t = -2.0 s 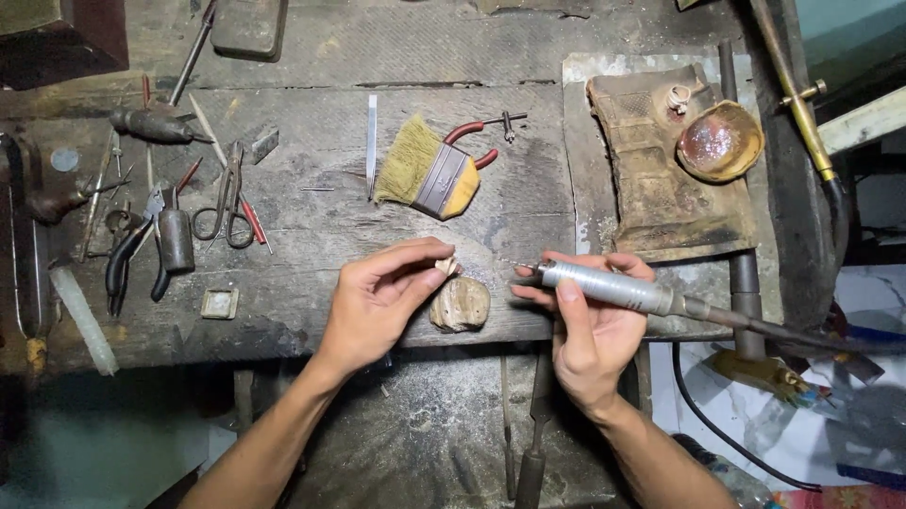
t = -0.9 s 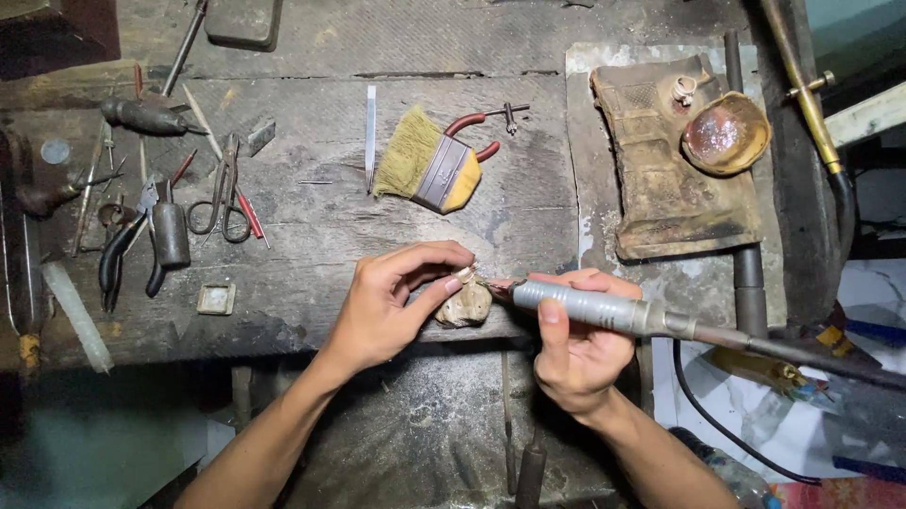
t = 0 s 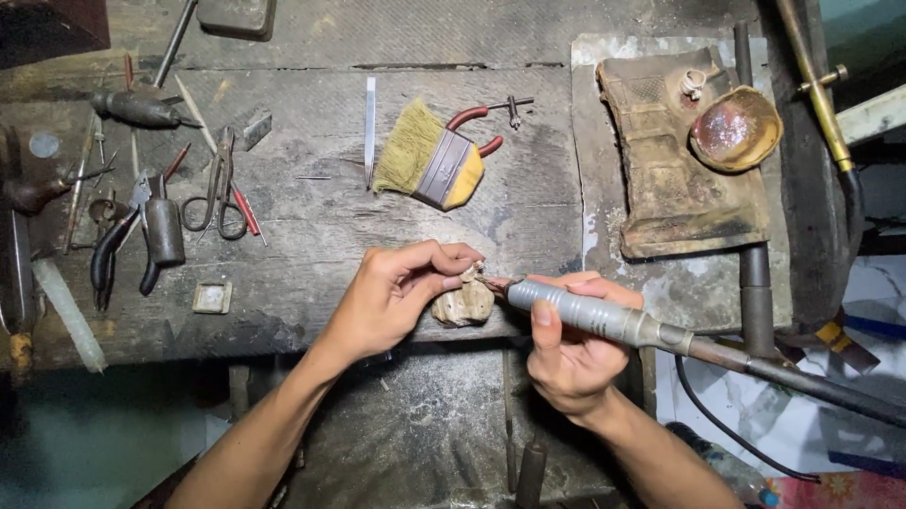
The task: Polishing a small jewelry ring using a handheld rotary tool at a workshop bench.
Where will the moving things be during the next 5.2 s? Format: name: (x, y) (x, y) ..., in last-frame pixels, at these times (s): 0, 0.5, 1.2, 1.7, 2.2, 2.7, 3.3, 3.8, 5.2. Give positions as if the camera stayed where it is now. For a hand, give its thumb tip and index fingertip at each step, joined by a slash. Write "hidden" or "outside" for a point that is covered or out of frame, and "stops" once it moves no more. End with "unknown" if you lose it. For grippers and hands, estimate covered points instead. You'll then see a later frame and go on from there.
grey rotary tool handpiece: (578, 311) (578, 310) (573, 306) (574, 303) (578, 305) (576, 303) (609, 307) (602, 303) (596, 295)
left hand: (460, 278)/(464, 276) (461, 279)/(465, 278) (459, 279)/(464, 280) (461, 279)/(464, 281) (459, 279)/(464, 280) (459, 278)/(463, 281) (456, 283)/(461, 252) stops
right hand: (536, 297)/(574, 294) (534, 298)/(570, 294) (511, 301)/(534, 288) (513, 298)/(532, 285) (516, 297)/(530, 285) (509, 296)/(525, 280) (562, 292)/(575, 276) (547, 292)/(567, 270) (585, 292)/(612, 280)

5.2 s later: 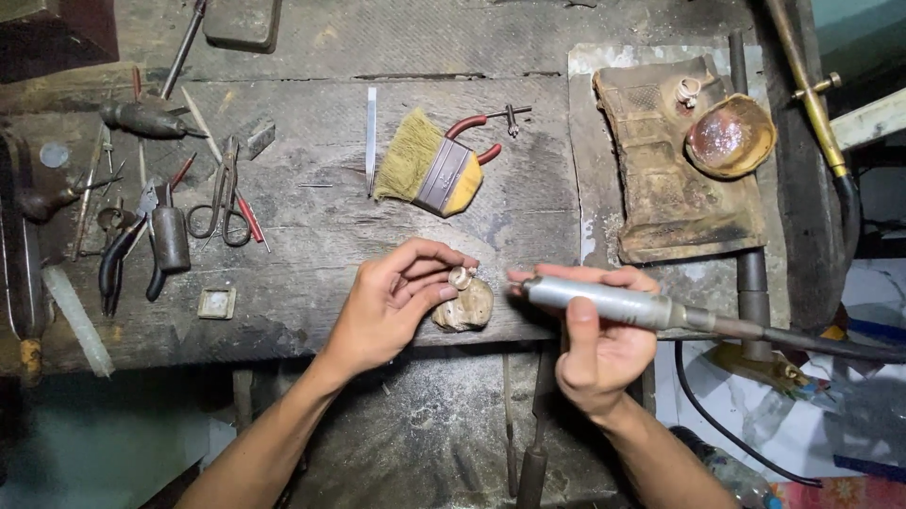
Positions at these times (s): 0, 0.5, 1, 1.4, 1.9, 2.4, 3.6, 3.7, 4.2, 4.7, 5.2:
grey rotary tool handpiece: (595, 301) (579, 315) (571, 310) (568, 312) (584, 324) (593, 319) (576, 315) (575, 315) (570, 312) (572, 314) (584, 313)
left hand: (456, 291)/(459, 261) (462, 287)/(464, 281) (458, 283)/(460, 285) (458, 282)/(460, 286) (465, 290)/(462, 280) (458, 288)/(456, 247) (457, 285)/(454, 247) (458, 285)/(453, 248) (459, 285)/(454, 248) (460, 284)/(455, 247) (459, 285)/(471, 271)
right hand: (584, 299)/(610, 287) (545, 307)/(569, 299) (523, 304)/(550, 292) (512, 301)/(538, 287) (535, 309)/(552, 300) (554, 309)/(568, 290) (541, 308)/(560, 290) (540, 305)/(557, 290) (533, 300)/(549, 288) (533, 303)/(551, 290) (543, 307)/(597, 301)

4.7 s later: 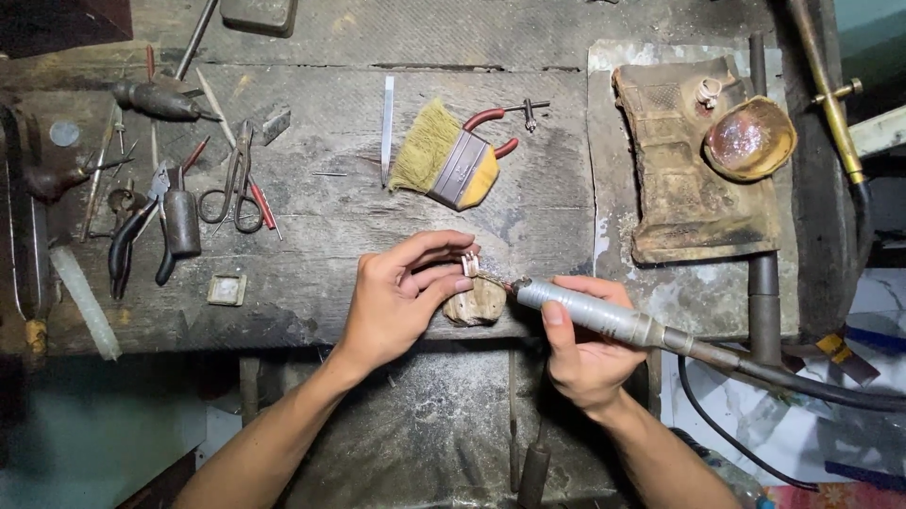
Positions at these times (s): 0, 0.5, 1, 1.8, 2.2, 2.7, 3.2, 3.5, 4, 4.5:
small silver ring: (470, 263) (484, 273) (489, 272) (488, 272) (488, 272) (490, 274) (490, 273) (485, 273) (477, 269) (470, 260)
grey rotary tool handpiece: (585, 311) (601, 311) (593, 313) (589, 311) (587, 313) (587, 314) (588, 315) (619, 321) (625, 308) (629, 302)
left hand: (474, 278)/(470, 240) (473, 279)/(485, 265) (477, 280)/(483, 277) (482, 282)/(476, 286) (479, 279)/(473, 283) (482, 281)/(476, 285) (484, 282)/(477, 280) (481, 284)/(479, 268) (473, 282)/(467, 256) (469, 270)/(474, 238)
right hand: (546, 299)/(564, 287) (559, 304)/(613, 299) (552, 300)/(574, 290) (528, 299)/(548, 284) (529, 300)/(546, 285) (520, 298)/(539, 281) (515, 301)/(534, 284) (557, 302)/(569, 280) (571, 293)/(599, 277) (577, 291)/(619, 272)

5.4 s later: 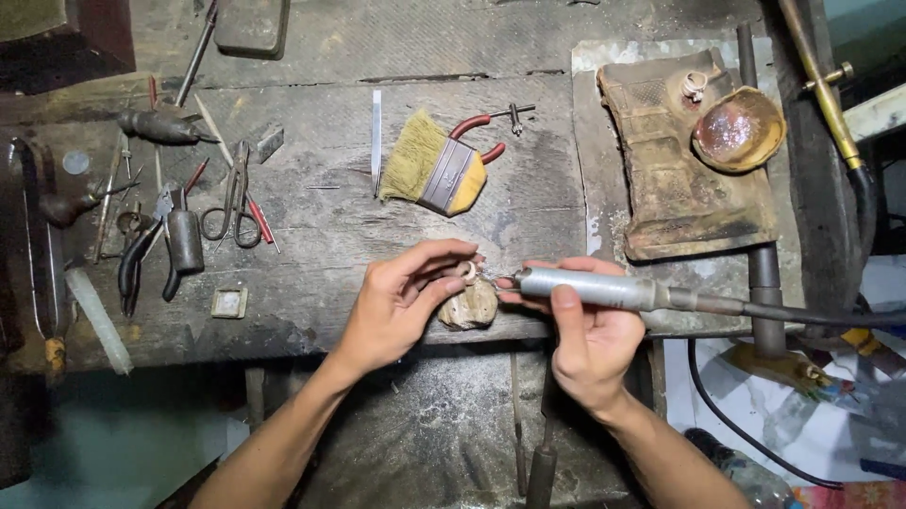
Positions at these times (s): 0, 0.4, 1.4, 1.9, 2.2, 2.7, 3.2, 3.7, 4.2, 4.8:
grey rotary tool handpiece: (587, 288) (593, 305) (583, 317) (580, 321) (577, 323) (573, 326) (574, 322) (610, 310) (607, 301) (624, 295)
left hand: (466, 278)/(476, 246) (464, 277)/(477, 268) (469, 283)/(472, 281) (470, 285)/(471, 285) (469, 287)/(472, 285) (471, 289)/(471, 287) (471, 286)/(471, 286) (465, 285)/(469, 247) (465, 288)/(465, 256) (463, 289)/(464, 255)
right hand: (557, 286)/(563, 265) (558, 298)/(572, 289) (544, 306)/(572, 301) (529, 309)/(557, 301) (525, 313)/(548, 301) (514, 313)/(535, 298) (518, 308)/(537, 295) (553, 299)/(572, 280) (558, 292)/(584, 274) (592, 290)/(642, 278)

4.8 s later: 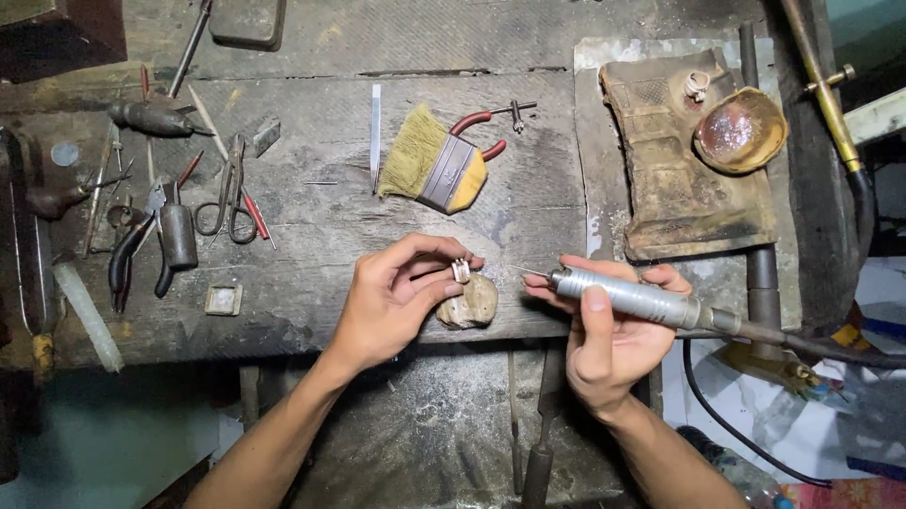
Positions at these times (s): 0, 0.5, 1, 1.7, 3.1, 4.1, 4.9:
grey rotary tool handpiece: (624, 296) (598, 308) (591, 321) (571, 325) (622, 321) (586, 321) (575, 317)
left hand: (462, 288)/(463, 253) (461, 281)/(471, 258) (468, 282)/(471, 278) (469, 281)/(469, 283) stops
right hand: (593, 290)/(643, 278) (570, 305)/(613, 298) (551, 312)/(582, 300) (521, 308)/(554, 294) (570, 310)/(591, 294) (534, 310)/(568, 295) (507, 307)/(535, 292)

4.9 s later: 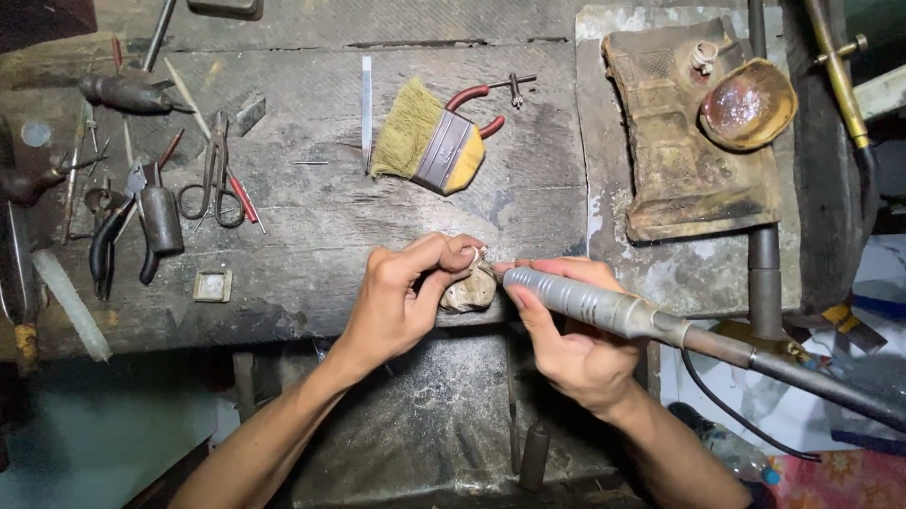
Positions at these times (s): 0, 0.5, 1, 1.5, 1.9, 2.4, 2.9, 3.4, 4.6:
small silver ring: (474, 256) (476, 256) (477, 257) (476, 256) (477, 256) (453, 239) (447, 233) (455, 237) (481, 257)
grey rotary tool handpiece: (576, 300) (576, 297) (576, 299) (615, 304) (614, 293) (620, 287) (619, 284) (616, 265) (584, 304)
left hand: (463, 265)/(467, 271) (463, 265)/(467, 271) (463, 265)/(467, 271) (468, 263)/(481, 243) (471, 263)/(491, 238) (450, 250)/(457, 218) (437, 235)/(456, 220) (453, 254)/(456, 217) (468, 270)/(475, 269)
right hand: (507, 290)/(535, 275) (512, 285)/(535, 268) (508, 289)/(530, 272) (549, 286)/(585, 273) (566, 285)/(593, 265) (575, 279)/(600, 262) (575, 274)/(606, 258) (608, 269)/(620, 240) (549, 292)/(586, 283)

